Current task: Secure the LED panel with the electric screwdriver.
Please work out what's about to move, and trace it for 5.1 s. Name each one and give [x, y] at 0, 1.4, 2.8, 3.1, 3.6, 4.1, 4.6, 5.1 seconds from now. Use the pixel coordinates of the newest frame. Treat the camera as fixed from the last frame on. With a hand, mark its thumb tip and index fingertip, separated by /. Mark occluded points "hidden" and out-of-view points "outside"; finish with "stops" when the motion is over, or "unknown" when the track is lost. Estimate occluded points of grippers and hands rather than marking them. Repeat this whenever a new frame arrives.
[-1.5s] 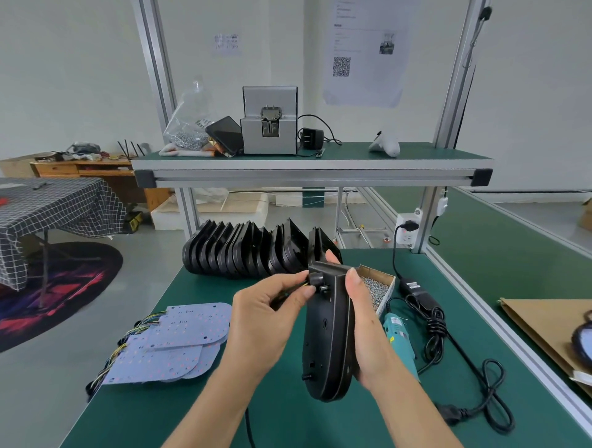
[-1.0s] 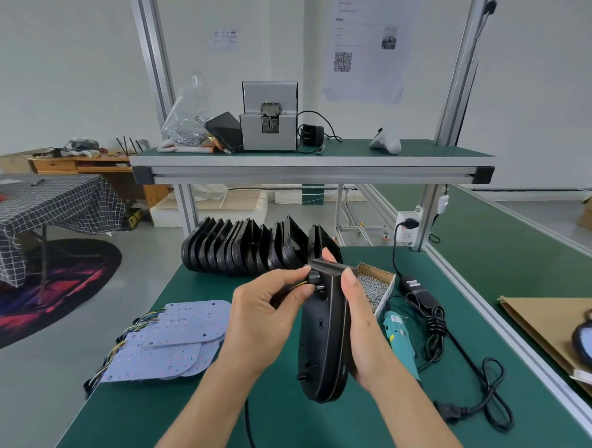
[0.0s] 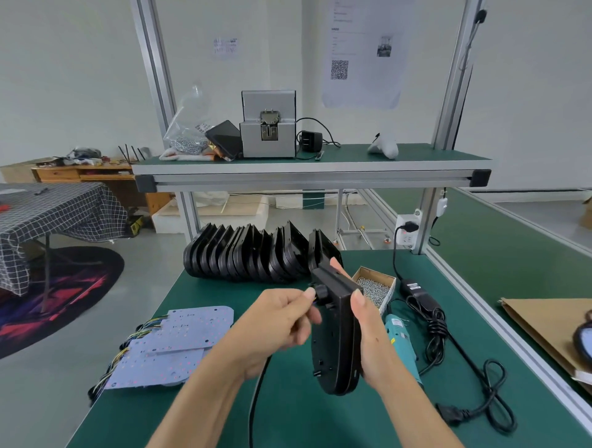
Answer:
black lamp housing with white LED panel and cable: [336, 331] [324, 322] [329, 329] [325, 335] [316, 334] [326, 344] [334, 333] [341, 250]
left hand: [311, 289]/[313, 321] [315, 311]/[304, 333] [306, 278]/[286, 311] [303, 276]/[299, 317] [276, 293]/[288, 304] [296, 294]/[299, 303] [313, 287]/[311, 289] [319, 248]/[319, 245]
right hand: [344, 287]/[328, 262] [331, 304]/[330, 283] [307, 336]/[330, 251] [297, 335]/[333, 255] [314, 313]/[341, 259] [346, 290]/[348, 308] [350, 285]/[346, 275] [367, 211]/[363, 206]

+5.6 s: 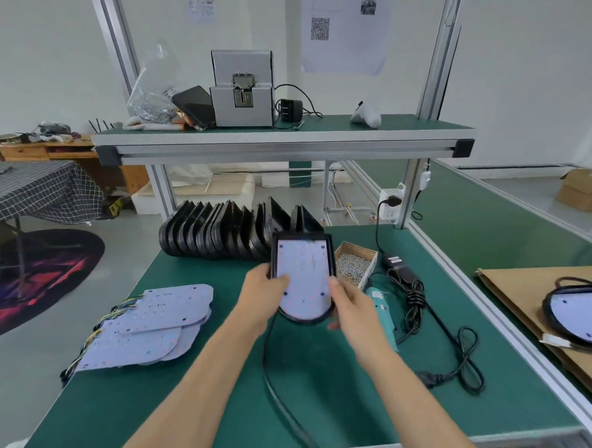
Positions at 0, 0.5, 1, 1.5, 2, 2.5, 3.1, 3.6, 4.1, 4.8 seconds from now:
black lamp housing with white LED panel and cable: [303, 277] [302, 334] [302, 337] [308, 339] stops
teal corded electric screwdriver: [385, 323] [385, 323] [385, 323] [385, 317] [402, 269] [408, 269] [417, 247] [379, 255] [368, 266] [375, 267]
left hand: [284, 280]/[290, 275] [282, 331]/[270, 343] [284, 334]/[277, 344] [300, 286]/[299, 289] [342, 277]/[348, 278] [343, 284]/[347, 279] [338, 269]/[340, 269] [320, 316]/[323, 311] [316, 312]/[316, 308] [311, 307]/[312, 308]
right hand: [329, 279]/[320, 294] [332, 339]/[339, 352] [318, 335]/[328, 347] [368, 328]/[390, 325] [379, 297]/[371, 296] [380, 308]/[371, 294] [398, 281]/[396, 268] [387, 262]/[387, 253] [381, 258]/[383, 250] [382, 258]/[387, 246]

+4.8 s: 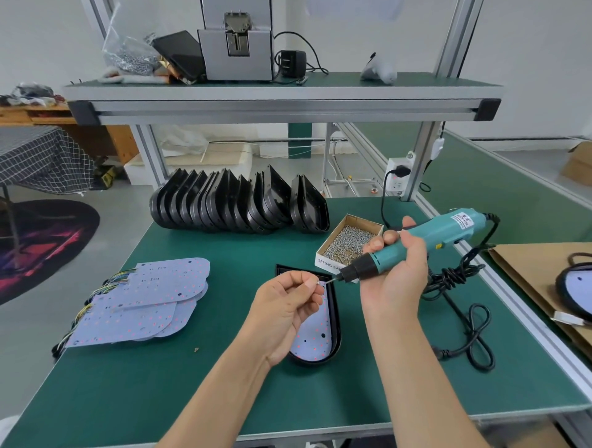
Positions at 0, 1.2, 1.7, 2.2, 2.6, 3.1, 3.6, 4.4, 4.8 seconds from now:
teal corded electric screwdriver: [413, 244] [410, 253] [411, 254] [418, 260] [424, 256] [401, 247] [392, 246] [380, 242] [377, 241]
small silver screw: [322, 284] [322, 284] [310, 278] [327, 281] [329, 279] [328, 287] [328, 289] hidden hidden
left hand: [315, 284]/[316, 285] [309, 288]/[319, 290] [301, 275]/[308, 281] [317, 284]/[322, 284] [278, 288]/[282, 284] [279, 272]/[263, 308] [292, 304]/[274, 311] stops
right hand: [394, 231]/[400, 218] [403, 233]/[396, 230] [394, 231]/[394, 228] [411, 233]/[412, 248] [408, 232]/[410, 240] [375, 234]/[378, 234] [367, 235]/[368, 235] [353, 234]/[355, 235] [350, 233]/[354, 236]

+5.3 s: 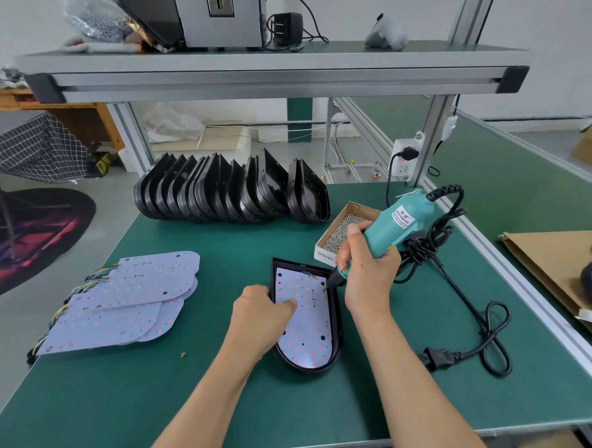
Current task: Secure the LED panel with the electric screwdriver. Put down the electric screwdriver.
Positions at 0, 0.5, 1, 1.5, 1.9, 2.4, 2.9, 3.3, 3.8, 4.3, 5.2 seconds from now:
teal corded electric screwdriver: [384, 235] [394, 231] [415, 236] [410, 235] [410, 234] [409, 236] [403, 241] [393, 237] [363, 228] [356, 227] [344, 224]
small silver screw: hidden hidden hidden hidden [297, 274] [300, 276] [302, 279] [296, 274] [281, 280] [278, 280] [275, 282]
left hand: [286, 300]/[270, 311] [288, 302]/[273, 312] [264, 274]/[270, 267] [292, 276]/[295, 263] [293, 271]/[299, 279] [292, 270]/[300, 286] [294, 274]/[302, 283] [257, 264]/[250, 278] [283, 302]/[270, 305] stops
right hand: [351, 225]/[356, 230] [362, 217]/[361, 219] [391, 214]/[390, 214] [392, 206]/[387, 204] [392, 204]/[387, 203] [391, 207]/[386, 206] [386, 213]/[383, 217] [372, 212]/[372, 223] [335, 214]/[336, 220] [329, 214]/[328, 219] [313, 213]/[313, 221]

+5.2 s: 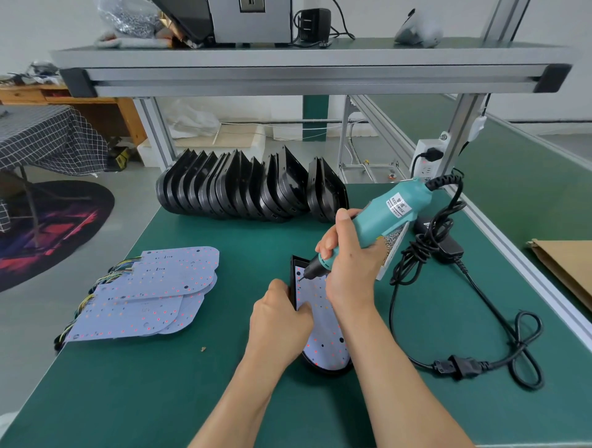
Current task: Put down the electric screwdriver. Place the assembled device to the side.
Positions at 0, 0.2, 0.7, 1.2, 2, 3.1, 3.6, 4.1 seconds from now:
teal corded electric screwdriver: [372, 224] [370, 226] [368, 226] [467, 253] [470, 280] [469, 247] [464, 253] [462, 264]
small silver screw: hidden hidden hidden hidden hidden [339, 278] [340, 282] [346, 287]
left hand: [300, 300]/[288, 305] [300, 301]/[286, 306] [301, 302]/[287, 307] [297, 276]/[275, 282] [361, 249]/[367, 249] [332, 263]/[335, 285] [331, 272]/[340, 292] [338, 285]/[341, 286]
right hand: [339, 213]/[340, 221] [336, 215]/[337, 220] [335, 214]/[335, 218] [439, 227]/[440, 230] [444, 257]/[446, 261] [448, 215]/[446, 221] [445, 222]/[439, 226] [444, 231]/[440, 236]

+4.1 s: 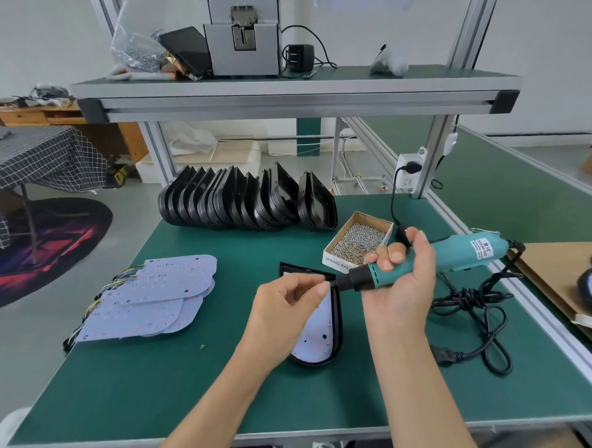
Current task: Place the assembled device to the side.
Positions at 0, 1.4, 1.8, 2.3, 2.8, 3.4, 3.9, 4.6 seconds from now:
black lamp housing with white LED panel and cable: [311, 315] [310, 311] [309, 312] [308, 313] [309, 313] [295, 302] [289, 282] [242, 201]
teal corded electric screwdriver: [426, 260] [390, 287] [385, 288] [381, 287] [393, 285] [384, 303] [378, 307] [380, 314]
small silver screw: [329, 284] [309, 340] [308, 341] hidden hidden hidden hidden hidden
left hand: [322, 282]/[325, 282] [289, 318]/[276, 325] [288, 318]/[275, 325] [287, 319]/[273, 327] [287, 318]/[272, 328] [272, 303]/[260, 320] [261, 280]/[256, 305] [220, 222]/[231, 214]
right hand: [410, 232]/[406, 236] [355, 272]/[355, 277] [352, 271]/[351, 286] [347, 273]/[348, 280] [359, 267]/[358, 269] [373, 292]/[376, 300] [369, 299]/[390, 301] outside

